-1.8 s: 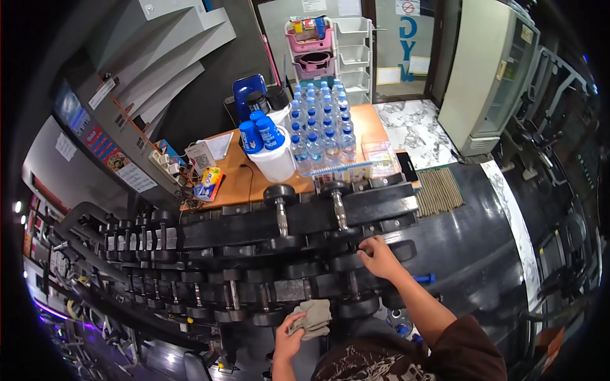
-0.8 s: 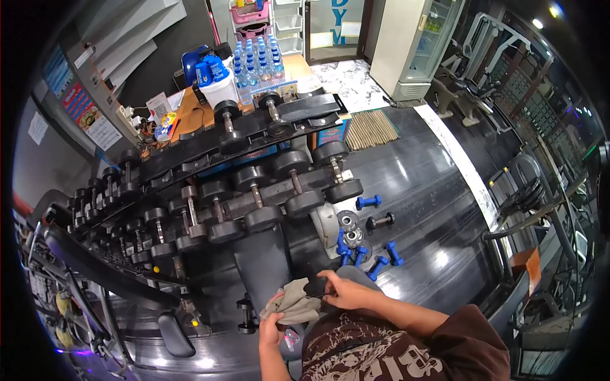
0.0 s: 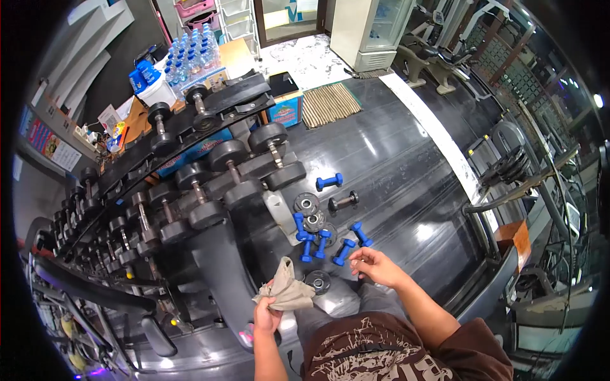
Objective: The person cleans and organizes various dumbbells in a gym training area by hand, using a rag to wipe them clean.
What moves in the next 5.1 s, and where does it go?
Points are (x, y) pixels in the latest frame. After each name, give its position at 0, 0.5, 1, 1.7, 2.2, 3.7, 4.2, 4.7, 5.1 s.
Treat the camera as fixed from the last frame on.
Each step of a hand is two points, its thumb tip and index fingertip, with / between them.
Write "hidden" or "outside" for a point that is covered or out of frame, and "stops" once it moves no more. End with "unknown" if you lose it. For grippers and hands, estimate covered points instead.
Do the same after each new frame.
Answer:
gray-beige cleaning rag: (287, 290) (376, 274) (352, 237) (370, 218) (372, 229) (368, 331) (335, 338) (248, 321) (156, 279)
small black dumbbell with metal handle: (343, 202) (343, 202) (343, 202) (343, 202) (350, 204) (394, 291) (363, 312) (287, 297) (230, 279)
left hand: (272, 299)/(276, 279) (365, 285)/(361, 266) (346, 244)/(340, 232) (370, 222)/(363, 221) (370, 232)/(367, 236) (391, 333)/(368, 334) (341, 347)/(332, 343) (315, 345)/(283, 317) (160, 287)/(155, 271)
right hand: (352, 263)/(351, 260) (409, 245)/(405, 246) (390, 210)/(390, 211) (354, 193)/(351, 191) (346, 205)/(345, 202) (402, 314)/(391, 306) (369, 332)/(353, 328) (271, 317)/(245, 303) (219, 299)/(217, 288)

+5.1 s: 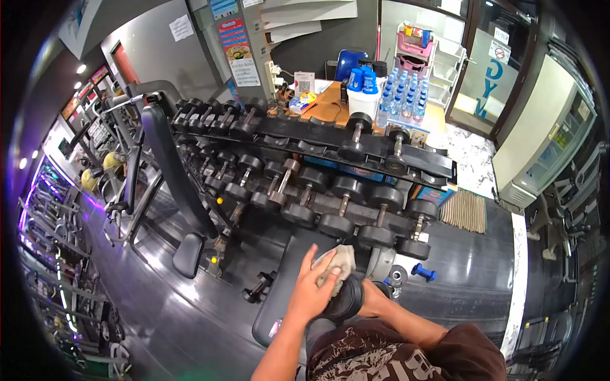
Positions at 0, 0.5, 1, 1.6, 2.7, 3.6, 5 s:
gray-beige cleaning rag: (336, 266) (336, 268) (280, 232) (290, 238) (365, 189) (358, 166) (362, 224)
small black dumbbell with metal handle: (354, 296) (356, 284) (329, 285) (331, 287) (428, 191) (438, 155) (437, 161)
left hand: (339, 274)/(338, 258) (343, 284)/(345, 265) (279, 243)/(279, 228) (288, 234)/(288, 223) (351, 168)/(358, 170) (344, 153)/(346, 157) (350, 212)/(355, 213)
right hand: (342, 306)/(343, 296) (330, 281)/(329, 263) (309, 292)/(315, 274) (316, 290)/(323, 281) (420, 184)/(421, 184) (432, 149)/(434, 153) (369, 226)/(371, 205)

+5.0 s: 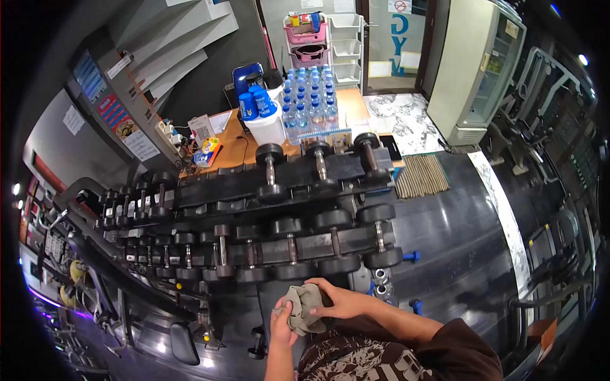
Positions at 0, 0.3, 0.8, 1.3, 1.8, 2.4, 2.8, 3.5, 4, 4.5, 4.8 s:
gray-beige cleaning rag: (306, 308) (302, 373) outside outside outside (402, 374) (389, 357) (394, 347) (392, 347) (384, 355) (389, 362)
blue hex dumbbell: hidden (398, 326) (398, 326) (398, 326) (398, 326) (398, 326) (398, 326) (398, 326) (398, 326) (402, 328) (413, 341)
left hand: (287, 300)/(295, 294) (288, 368)/(291, 360) outside outside outside (396, 374)/(390, 369) (384, 357)/(381, 355) (392, 348)/(389, 348) (390, 347)/(387, 347) (380, 355)/(377, 356) (383, 362)/(382, 362)
right hand: (313, 313)/(307, 281) (307, 377)/(310, 363) outside outside (463, 375)/(462, 368) (420, 369)/(419, 364) (422, 332)/(421, 329) (403, 333)/(400, 331) (399, 328)/(395, 325) (398, 331)/(396, 328) (408, 344)/(410, 340)

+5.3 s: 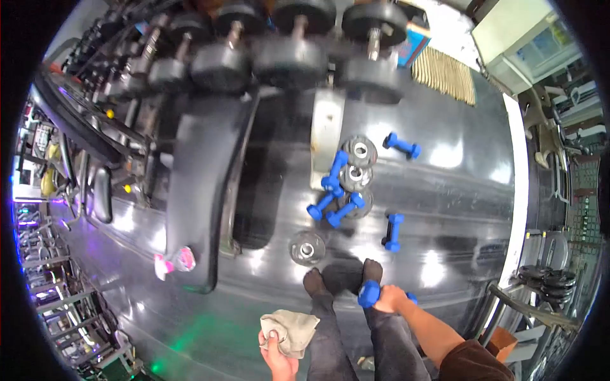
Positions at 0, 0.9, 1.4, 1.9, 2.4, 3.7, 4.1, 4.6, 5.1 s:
blue hex dumbbell: (387, 298) outside outside outside hidden hidden hidden hidden hidden
right hand: (378, 302)/(384, 297) outside unknown

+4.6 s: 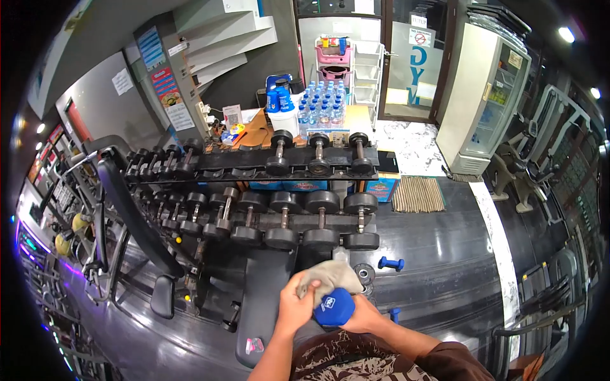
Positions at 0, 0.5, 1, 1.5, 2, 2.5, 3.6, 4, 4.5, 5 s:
gray-beige cleaning rag: (332, 278) (281, 253) (258, 222) (275, 216) (285, 188) (279, 172) (265, 159) (256, 175) (261, 172) (261, 172)
blue hex dumbbell: (340, 310) (307, 285) (279, 262) (294, 252) (310, 196) (333, 152) (340, 144) (340, 150) stops
left hand: (319, 281)/(316, 274) (278, 267)/(279, 244) (253, 216)/(252, 214) (269, 227)/(273, 208) (282, 186)/(284, 184) (267, 166)/(272, 167) (245, 154)/(256, 154) (235, 166)/(244, 169) (241, 168)/(251, 166) (239, 168)/(251, 163)
right hand: (329, 316)/(329, 306) (286, 281)/(279, 267) (266, 259)/(272, 253) (274, 241)/(269, 227) (294, 193)/(297, 190) (326, 144)/(328, 144) (332, 136)/(335, 138) (331, 143)/(334, 145) (333, 148)/(344, 145) (335, 144)/(342, 140)

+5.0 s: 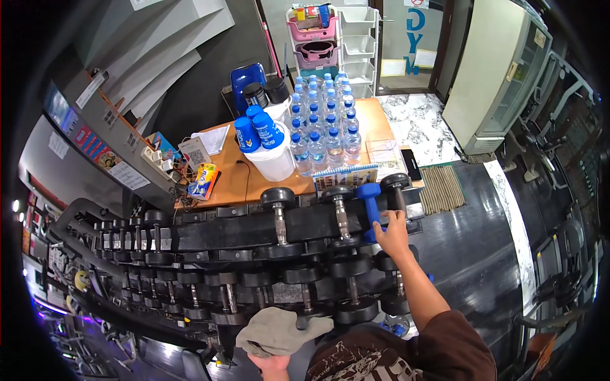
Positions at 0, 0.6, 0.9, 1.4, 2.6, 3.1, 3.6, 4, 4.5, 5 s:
gray-beige cleaning rag: (280, 331) outside outside outside (424, 379) (422, 368) (421, 368) (426, 380) outside hidden
blue hex dumbbell: (428, 334) (428, 334) (428, 334) (428, 334) (428, 334) (428, 334) (429, 336) (447, 356) (475, 370) outside
left hand: (244, 336)/(257, 318) outside outside outside (421, 380)/(420, 375) (419, 368)/(416, 366) (418, 368)/(416, 367) (424, 379)/(422, 378) outside unknown
right hand: (376, 225)/(385, 215) outside outside outside (439, 369)/(440, 368) (433, 342)/(435, 338) (424, 333)/(427, 332) (442, 359)/(446, 358) (471, 377)/(474, 374) outside

